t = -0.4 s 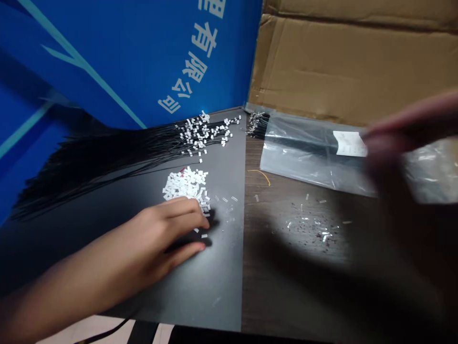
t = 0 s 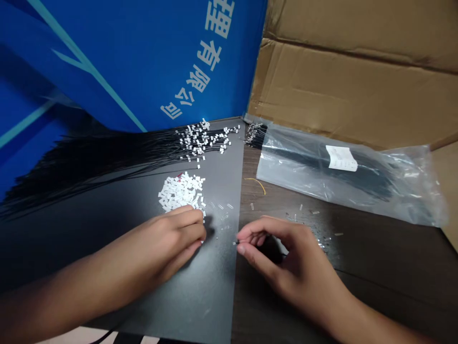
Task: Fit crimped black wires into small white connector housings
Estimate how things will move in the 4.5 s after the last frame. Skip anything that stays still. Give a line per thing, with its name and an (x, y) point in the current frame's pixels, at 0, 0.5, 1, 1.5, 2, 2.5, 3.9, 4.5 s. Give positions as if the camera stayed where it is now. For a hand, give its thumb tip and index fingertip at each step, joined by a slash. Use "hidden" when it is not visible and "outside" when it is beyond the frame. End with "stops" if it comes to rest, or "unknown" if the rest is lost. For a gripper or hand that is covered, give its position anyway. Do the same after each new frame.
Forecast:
small white connector housing: (203, 241) (234, 258) (231, 247) (232, 246) (233, 245) (233, 245) (234, 247) (236, 254)
crimped black wire: (237, 243) (352, 271) (350, 264) (345, 264) (344, 269) (285, 253) (338, 267) (338, 268)
left hand: (201, 240)/(200, 260) (234, 262)/(230, 268) (232, 253)/(226, 257) (234, 246)/(228, 259) (243, 253)/(241, 245) (241, 253)/(247, 241) (236, 246)/(244, 250) (235, 251)/(247, 261)
right hand: (240, 245)/(235, 250) (236, 246)/(239, 254) (239, 246)/(239, 258) (235, 249)/(234, 257) (222, 254)/(235, 260) (235, 249)/(234, 260) (238, 246)/(235, 260) (242, 259)/(241, 273)

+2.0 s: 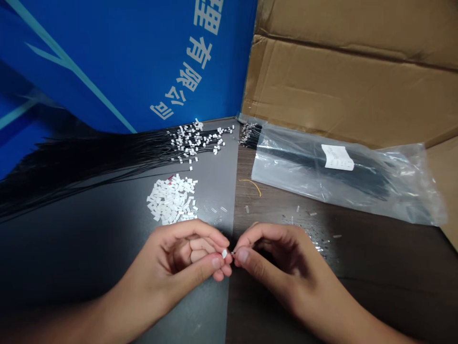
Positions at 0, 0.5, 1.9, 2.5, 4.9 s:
small white connector housing: (225, 253) (224, 254) (226, 256) (228, 263) hidden
crimped black wire: (345, 279) (281, 260) (338, 276) (339, 277) hidden
left hand: (235, 262)/(233, 253) (234, 262)/(239, 249) (229, 254)/(236, 258) (228, 259)/(240, 271) (163, 139)/(170, 144)
right hand: (212, 265)/(228, 270) (227, 258)/(225, 270) (230, 254)/(226, 270) (235, 268)/(234, 285) unknown

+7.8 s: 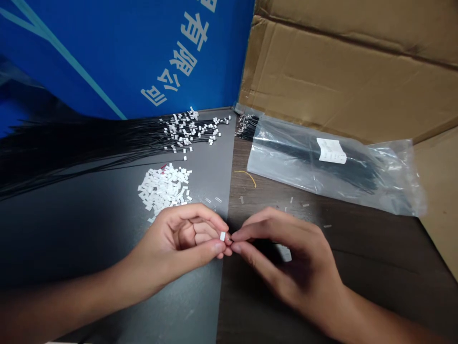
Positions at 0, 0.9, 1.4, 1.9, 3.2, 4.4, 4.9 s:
small white connector housing: (223, 236) (214, 227) (217, 232) (221, 247) (215, 241) (223, 239) (226, 246)
crimped black wire: (351, 265) (350, 262) (363, 279) (288, 257) (232, 249) (329, 249) (330, 249)
left hand: (237, 259)/(229, 238) (220, 232)/(219, 228) (221, 237)/(220, 236) (219, 246)/(228, 252) (221, 244)/(212, 245) (228, 246)/(227, 240) (233, 252)/(230, 247)
right hand: (233, 242)/(229, 250) (240, 237)/(237, 252) (248, 244)/(239, 247) (238, 252)/(229, 270) (248, 245)/(242, 261) (232, 255)/(239, 264) (232, 255)/(238, 266)

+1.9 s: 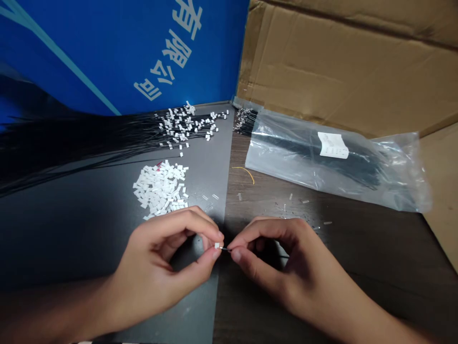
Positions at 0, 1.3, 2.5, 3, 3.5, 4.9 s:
small white connector housing: (217, 246) (212, 239) (218, 237) (222, 245) (223, 250) (225, 255)
crimped black wire: (285, 256) (228, 248) (328, 248) (329, 248) (329, 251) (324, 251)
left hand: (215, 244)/(223, 251) (217, 242)/(208, 243) (223, 245)/(222, 239) (228, 251)/(226, 245) (228, 254)/(224, 251) (228, 253)/(234, 261)
right hand: (233, 250)/(224, 269) (245, 243)/(238, 260) (227, 253)/(235, 263) (228, 254)/(234, 265) (228, 263)/(240, 267) (218, 275)/(234, 273)

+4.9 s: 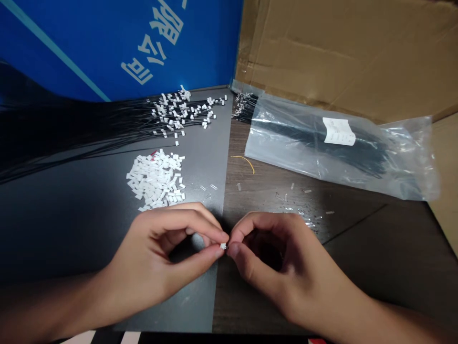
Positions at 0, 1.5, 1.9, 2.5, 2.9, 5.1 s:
left hand: (226, 244)/(232, 252) (225, 247)/(241, 255) (225, 246)/(239, 255) (223, 243)/(236, 252) (223, 243)/(237, 248) unknown
right hand: (215, 266)/(232, 264) (225, 261)/(235, 272) (222, 259)/(234, 272) (220, 257)/(227, 267) (219, 255)/(224, 260) unknown

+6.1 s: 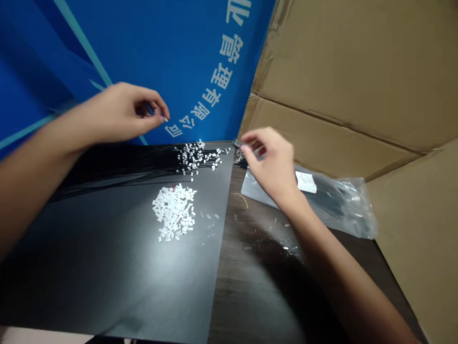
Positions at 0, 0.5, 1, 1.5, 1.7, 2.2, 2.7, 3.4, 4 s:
small white connector housing: hidden hidden hidden hidden hidden (202, 214) (227, 235) (220, 250) (216, 245)
crimped black wire: hidden hidden hidden (246, 148) (248, 146) (279, 176) (410, 302) (311, 273) (227, 249)
left hand: (166, 120)/(164, 119) (192, 156)/(195, 159) (186, 187)/(190, 189) (196, 212)/(198, 220) (196, 213)/(194, 221) (200, 212)/(197, 221) (228, 238)/(227, 239) (224, 249)/(231, 258) (220, 246)/(226, 255)

